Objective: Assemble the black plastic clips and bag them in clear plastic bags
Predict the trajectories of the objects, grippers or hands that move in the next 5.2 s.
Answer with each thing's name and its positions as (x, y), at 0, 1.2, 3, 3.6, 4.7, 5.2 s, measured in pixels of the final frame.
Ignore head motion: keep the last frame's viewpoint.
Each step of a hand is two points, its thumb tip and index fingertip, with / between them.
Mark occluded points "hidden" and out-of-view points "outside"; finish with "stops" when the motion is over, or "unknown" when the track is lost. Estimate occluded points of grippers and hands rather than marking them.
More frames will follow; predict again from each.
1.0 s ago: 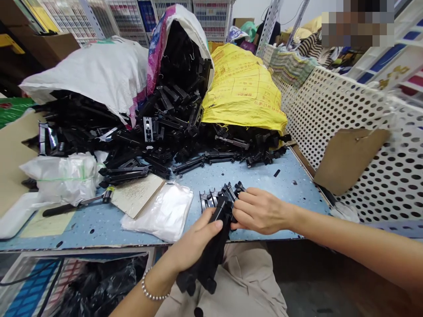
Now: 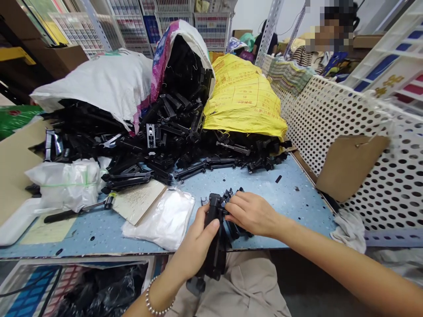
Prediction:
black plastic clip set: (213, 240) (217, 239) (212, 216) (185, 199) (184, 199) (181, 220)
clear plastic bag: hidden hidden hidden (165, 220) (168, 218) (176, 216)
left hand: (217, 219)/(216, 205) (223, 227)/(215, 202) (204, 213)/(200, 199) (168, 215)/(167, 218) (158, 220)/(167, 212) (173, 250)/(192, 226)
right hand: (225, 218)/(228, 213) (230, 217)/(233, 220) (221, 245)/(220, 221) (190, 211)/(183, 215) (191, 215)/(186, 219) (191, 223)/(186, 240)

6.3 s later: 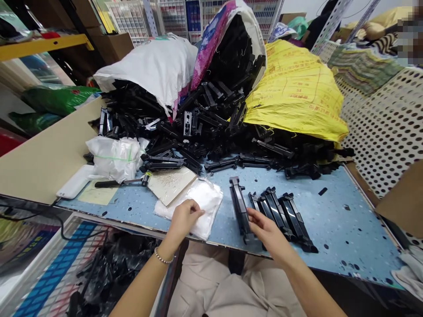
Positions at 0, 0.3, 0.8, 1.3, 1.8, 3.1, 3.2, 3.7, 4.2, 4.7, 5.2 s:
black plastic clip set: (241, 210) (219, 198) (219, 220) (227, 222) (203, 221) hidden hidden hidden hidden hidden hidden
black plastic clip set: (260, 213) (260, 213) (260, 213) (260, 213) (260, 213) (241, 219) (222, 224) (222, 218) hidden hidden hidden
black plastic clip set: (276, 212) (276, 212) (276, 212) (276, 212) (276, 212) (276, 212) (276, 212) (276, 212) (274, 214) (260, 222) (242, 231)
clear plastic bag: (200, 207) (199, 207) (207, 207) (214, 210) (205, 217) hidden hidden hidden hidden hidden hidden
clear plastic bag: hidden hidden hidden hidden hidden (200, 208) (202, 208) (220, 213) hidden hidden hidden
left hand: (201, 210)/(200, 214) (194, 211)/(200, 210) (202, 223)/(215, 211) (197, 242)/(209, 241) (215, 276)/(232, 254) (196, 211)/(201, 211) (194, 211)/(202, 203) (226, 257)/(244, 238) unknown
right hand: (246, 222)/(241, 211) (221, 205)/(215, 204) (224, 227)/(217, 232) (233, 230)/(222, 234) (217, 256)/(211, 235) (251, 225)/(247, 214) (228, 231)/(225, 232) (225, 232)/(222, 227) (274, 210)/(266, 197) (262, 230)/(256, 229) (243, 238)/(235, 233)

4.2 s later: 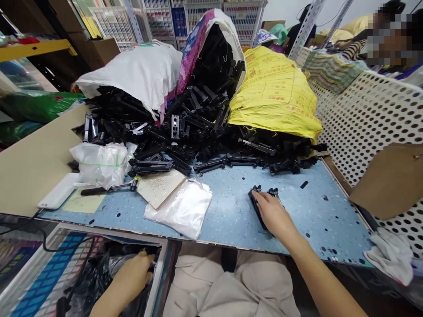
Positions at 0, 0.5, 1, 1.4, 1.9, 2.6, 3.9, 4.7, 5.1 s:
black plastic clip set: (260, 209) (246, 217) (228, 226) (220, 224) (163, 288) hidden hidden hidden hidden
black plastic clip set: (276, 199) (276, 199) (276, 199) (276, 199) (276, 199) (255, 211) (133, 269) hidden hidden
black plastic clip set: hidden hidden hidden hidden hidden hidden (242, 161) (242, 205) (250, 229)
clear plastic bag: hidden (192, 206) (193, 207) (208, 213) (160, 286) hidden hidden hidden hidden
clear plastic bag: hidden hidden hidden hidden hidden (191, 205) (128, 263) hidden hidden
right hand: (259, 205)/(252, 193) (249, 225)/(244, 225) (229, 233)/(223, 229) (223, 234)/(216, 236) (251, 223)/(246, 212) (262, 223)/(263, 216) (234, 184)/(227, 177) (252, 201)/(245, 191) (260, 204)/(258, 195)

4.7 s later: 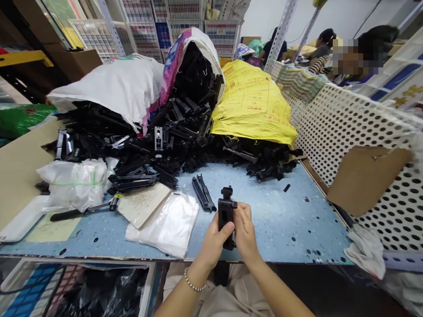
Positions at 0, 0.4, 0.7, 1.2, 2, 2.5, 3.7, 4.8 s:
black plastic clip set: (227, 217) (233, 243) (220, 228) (207, 237) (248, 217) stops
black plastic clip set: (204, 194) (204, 194) (204, 194) (204, 189) (228, 264) (213, 230) hidden (236, 221)
black plastic clip set: hidden hidden hidden hidden hidden hidden (228, 242) (217, 227)
left hand: (232, 222)/(232, 210) (240, 229)/(240, 230) (224, 211)/(226, 212) (208, 225)/(203, 220) (231, 224)/(240, 237) (214, 212)/(200, 202) (229, 226)/(225, 211) (211, 222)/(205, 205)
right hand: (236, 212)/(230, 202) (243, 214)/(240, 206) (237, 247)/(232, 240) (207, 196)/(209, 184) (230, 217)/(228, 213) (221, 249)/(221, 251) (253, 224)/(246, 217) (280, 180)/(285, 174)

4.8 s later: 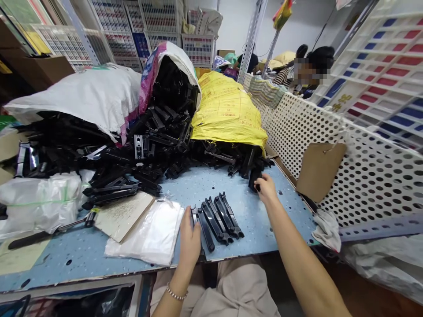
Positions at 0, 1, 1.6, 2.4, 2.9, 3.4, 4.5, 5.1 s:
black plastic clip set: (202, 229) (209, 219) stops
black plastic clip set: (255, 179) (216, 243) (211, 255) (206, 250) (195, 227) (197, 231) hidden hidden
black plastic clip set: hidden (260, 173) (260, 173) (260, 173) (260, 173) (261, 172) (204, 230) (188, 226)
left hand: (196, 225)/(189, 209) (224, 232)/(220, 219) (220, 239)/(209, 216) (214, 236)/(203, 211) (194, 213)/(192, 200) (191, 226)/(183, 213) (208, 217)/(211, 218) (184, 209)/(195, 217)
right hand: (255, 178)/(259, 172) (226, 220)/(223, 210) (227, 226)/(222, 222) (218, 220)/(217, 217) (204, 259)/(209, 253) (263, 175)/(264, 168) (227, 224)/(223, 212) (204, 259)/(202, 251)

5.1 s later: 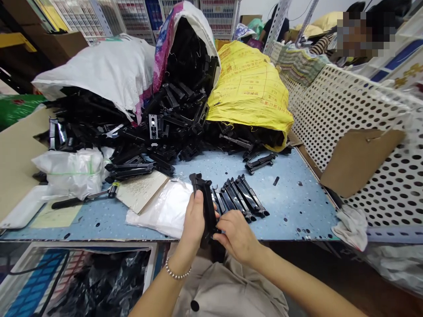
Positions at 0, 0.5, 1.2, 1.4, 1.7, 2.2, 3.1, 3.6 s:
black plastic clip set: (251, 196) (257, 196) (257, 203) stops
black plastic clip set: hidden (216, 202) (216, 202) (216, 202) (216, 202) (216, 202) (214, 206) (202, 192)
black plastic clip set: (206, 207) (204, 203) (192, 198) (178, 188) (172, 187) (175, 221) hidden hidden
left hand: (198, 190)/(208, 199) (197, 191)/(208, 198) (178, 210)/(178, 214) (173, 204)/(174, 208) (164, 211)/(173, 206) (168, 229)/(182, 207) (142, 256)/(153, 249) (171, 207)/(172, 209)
right hand: (216, 239)/(214, 231) (257, 207)/(258, 196) (210, 212)/(206, 207) (198, 199)/(191, 202) (194, 201)/(189, 201) (201, 219)/(187, 233) (221, 211)/(223, 203) (207, 198)/(204, 201)

